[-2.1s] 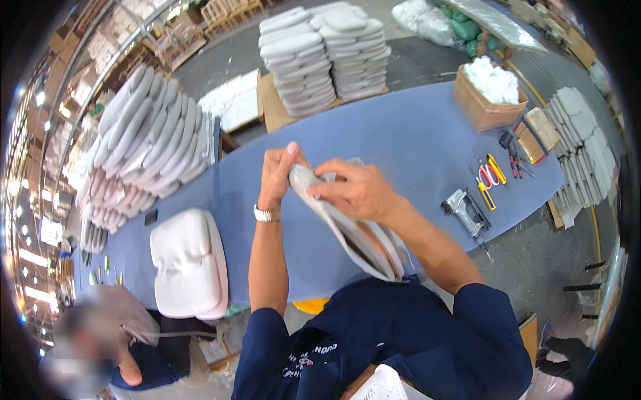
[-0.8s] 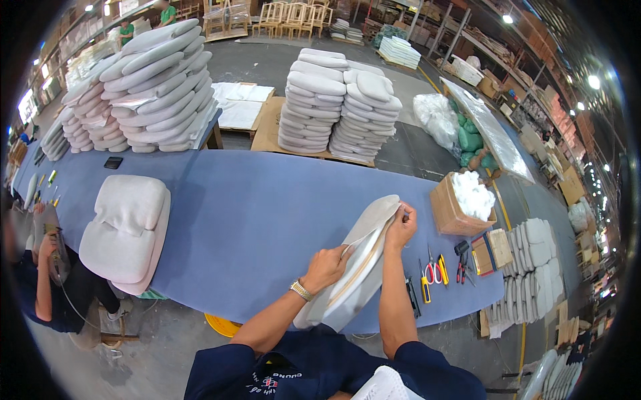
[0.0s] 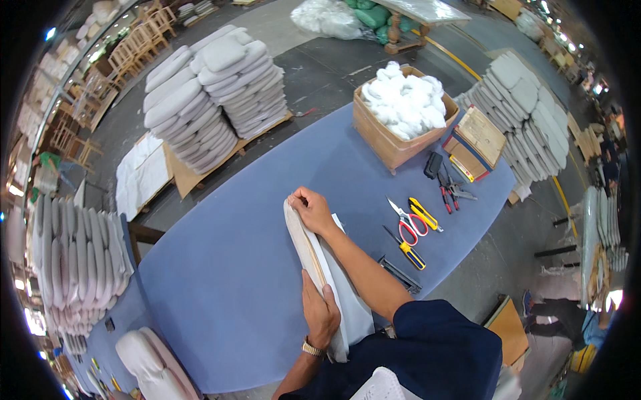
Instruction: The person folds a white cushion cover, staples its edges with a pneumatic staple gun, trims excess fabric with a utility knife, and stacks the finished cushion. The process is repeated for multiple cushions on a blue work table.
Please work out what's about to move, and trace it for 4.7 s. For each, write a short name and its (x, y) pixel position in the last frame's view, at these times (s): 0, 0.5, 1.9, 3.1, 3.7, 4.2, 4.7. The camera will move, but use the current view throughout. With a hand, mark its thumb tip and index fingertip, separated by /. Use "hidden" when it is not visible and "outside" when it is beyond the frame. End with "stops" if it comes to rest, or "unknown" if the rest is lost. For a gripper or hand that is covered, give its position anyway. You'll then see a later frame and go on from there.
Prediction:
grey fabric-covered cushion: (325, 275) (324, 266) (299, 274) (289, 261) (282, 255) (291, 255) (302, 251)
left hand: (326, 287)/(306, 271) (294, 212)/(298, 199) (272, 238)/(266, 224) (268, 239)/(272, 228) (273, 256)/(280, 250) (283, 218)/(291, 206) (306, 218)/(301, 199)
right hand: (288, 198)/(292, 201) (309, 201)/(315, 206) (267, 217)/(275, 225) (275, 221)/(274, 220) (284, 236)/(287, 247) (296, 235)/(298, 244) (311, 235)/(304, 239)

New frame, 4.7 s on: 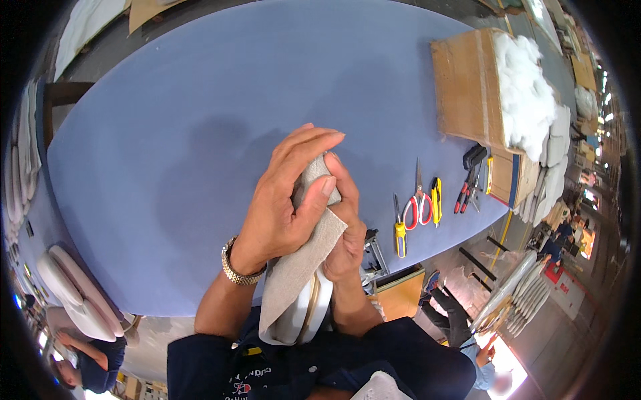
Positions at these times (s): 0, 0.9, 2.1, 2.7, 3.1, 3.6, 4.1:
grey fabric-covered cushion: (302, 252) (316, 254) (309, 241) (317, 243) (311, 245) (305, 248) (292, 247)
silver pneumatic staple gun: (372, 260) (377, 242) (408, 221) (410, 211) (404, 209) (394, 191) (403, 229)
left hand: (328, 182)/(334, 136) (345, 199)/(343, 136) (343, 196)/(353, 133) (380, 123)/(356, 151) (379, 126)/(352, 150) (369, 117)/(348, 146) (324, 108)/(304, 120)
right hand: (328, 227)/(304, 211) (364, 260)/(383, 235) (410, 245)/(387, 165) (412, 251)/(383, 160) (394, 227)/(372, 161) (390, 215)/(360, 154) (384, 247)/(408, 206)

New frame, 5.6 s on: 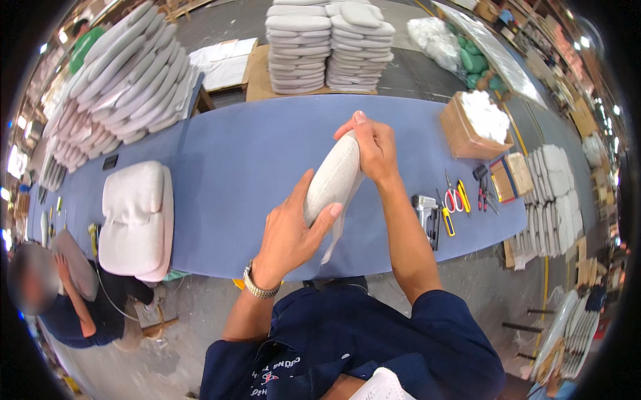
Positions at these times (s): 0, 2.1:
grey fabric-covered cushion: (335, 188) (354, 191)
left hand: (336, 209)/(311, 176) (328, 230)/(299, 189)
right hand: (357, 114)/(339, 138) (328, 142)/(340, 146)

